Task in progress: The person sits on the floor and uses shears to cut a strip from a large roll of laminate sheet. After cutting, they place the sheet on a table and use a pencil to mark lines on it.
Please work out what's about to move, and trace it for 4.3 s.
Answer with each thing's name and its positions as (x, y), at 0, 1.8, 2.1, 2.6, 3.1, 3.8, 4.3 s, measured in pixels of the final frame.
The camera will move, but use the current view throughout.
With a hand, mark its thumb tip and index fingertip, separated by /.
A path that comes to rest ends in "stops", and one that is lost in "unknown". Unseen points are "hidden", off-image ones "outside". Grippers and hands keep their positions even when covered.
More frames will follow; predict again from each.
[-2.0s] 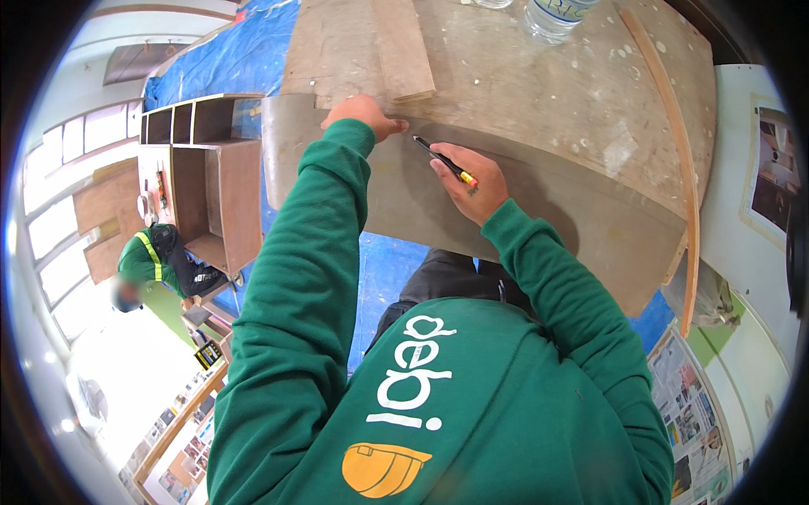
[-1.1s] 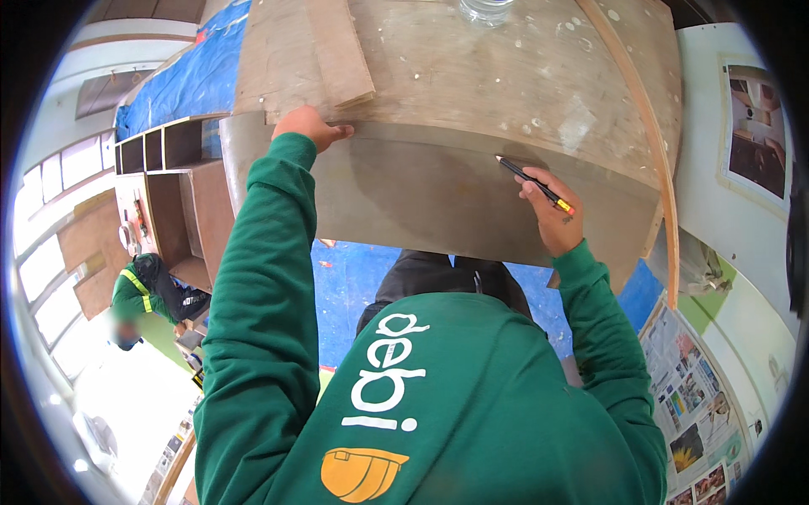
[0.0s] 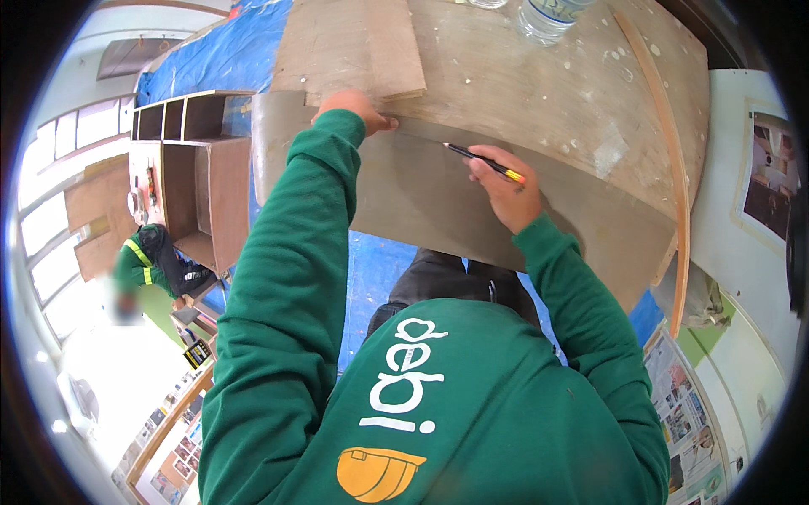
black pencil with yellow end: (484, 162) (446, 118) (443, 107) (427, 110) (412, 98) (351, 93) (358, 146)
left hand: (392, 124)/(356, 118) (398, 116)/(372, 114) (407, 122)/(377, 107) (397, 134)/(390, 123) (385, 129)/(379, 120) (338, 128)/(342, 121) (355, 170)/(340, 175)
right hand: (476, 164)/(471, 154) (435, 116)/(432, 115) (427, 106)/(423, 106) (409, 115)/(407, 109) (408, 130)/(389, 128) (410, 122)/(386, 125) (414, 128)/(386, 124)

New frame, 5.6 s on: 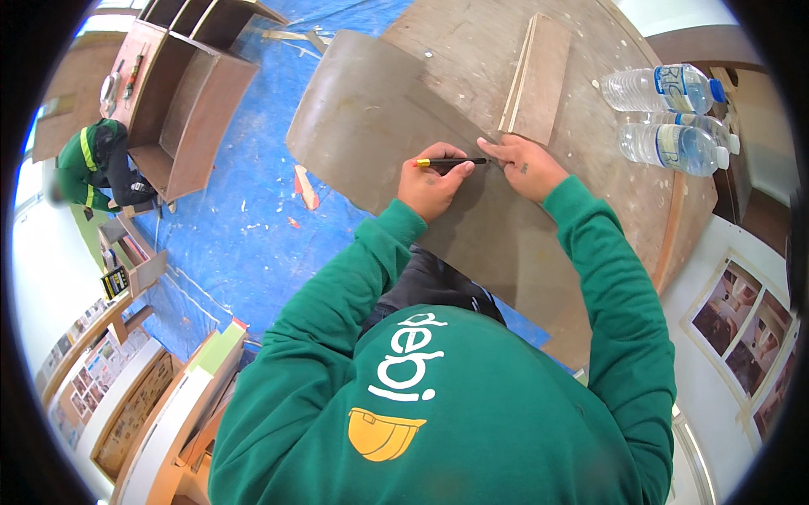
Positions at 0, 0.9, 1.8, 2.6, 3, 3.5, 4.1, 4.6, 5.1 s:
black pencil with yellow end: (451, 162) (405, 128) (445, 145) (459, 148) (413, 120) (409, 118) (389, 106) (375, 100) (359, 93)
left hand: (471, 165)/(464, 161) (426, 128)/(420, 126) (464, 155)/(457, 151) (474, 158)/(467, 153) (436, 125)/(427, 126) (432, 122)/(423, 123) (414, 109)/(407, 112) (397, 101)/(390, 100) (379, 92)/(373, 90)
right hand: (508, 164)/(478, 143) (512, 166)/(479, 143) (509, 161)/(471, 135) (507, 162)/(471, 135) (509, 162)/(471, 136) (504, 163)/(461, 130) stops

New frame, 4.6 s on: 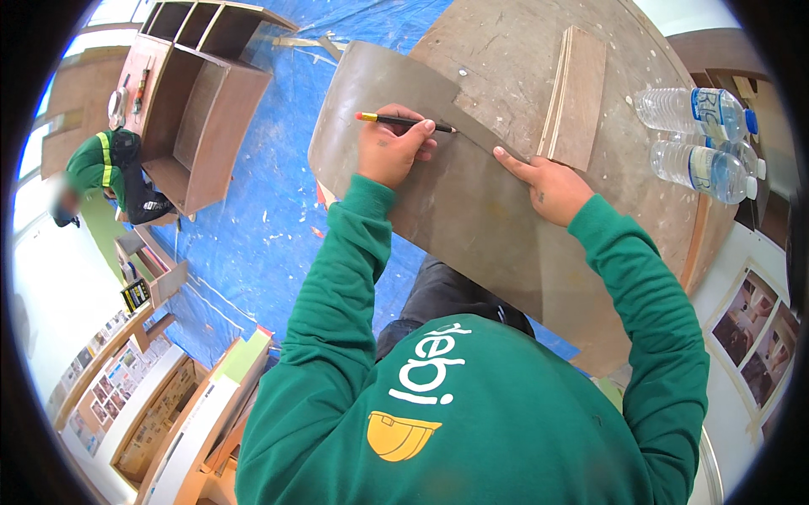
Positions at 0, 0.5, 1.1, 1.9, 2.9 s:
black pencil with yellow end: (407, 122) (390, 115) (392, 120) (386, 116) (379, 120)
left hand: (431, 124)/(423, 122) (411, 113)/(404, 111) (413, 117)/(407, 116) (409, 113)/(403, 113) (402, 116)/(395, 115)

